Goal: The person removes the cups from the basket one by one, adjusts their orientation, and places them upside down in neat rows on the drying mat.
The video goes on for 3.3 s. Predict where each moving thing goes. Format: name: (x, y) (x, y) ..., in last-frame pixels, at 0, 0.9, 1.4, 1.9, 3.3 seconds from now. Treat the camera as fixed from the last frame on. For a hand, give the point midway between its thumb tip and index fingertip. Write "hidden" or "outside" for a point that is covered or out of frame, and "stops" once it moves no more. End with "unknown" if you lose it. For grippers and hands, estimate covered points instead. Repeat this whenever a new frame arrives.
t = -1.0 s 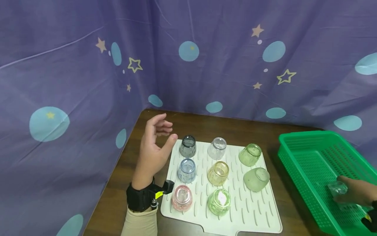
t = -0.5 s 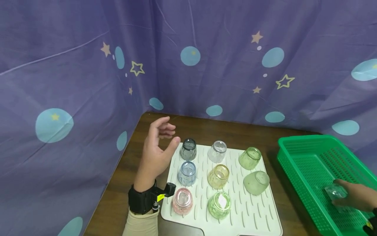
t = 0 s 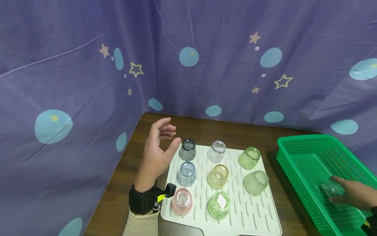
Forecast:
clear glass cup: (333, 189) (331, 175) (337, 165) (280, 195) (264, 209)
left hand: (178, 129) (191, 141) (218, 168) (262, 203) (218, 188)
right hand: (336, 194) (337, 173) (347, 168) (290, 199) (268, 205)

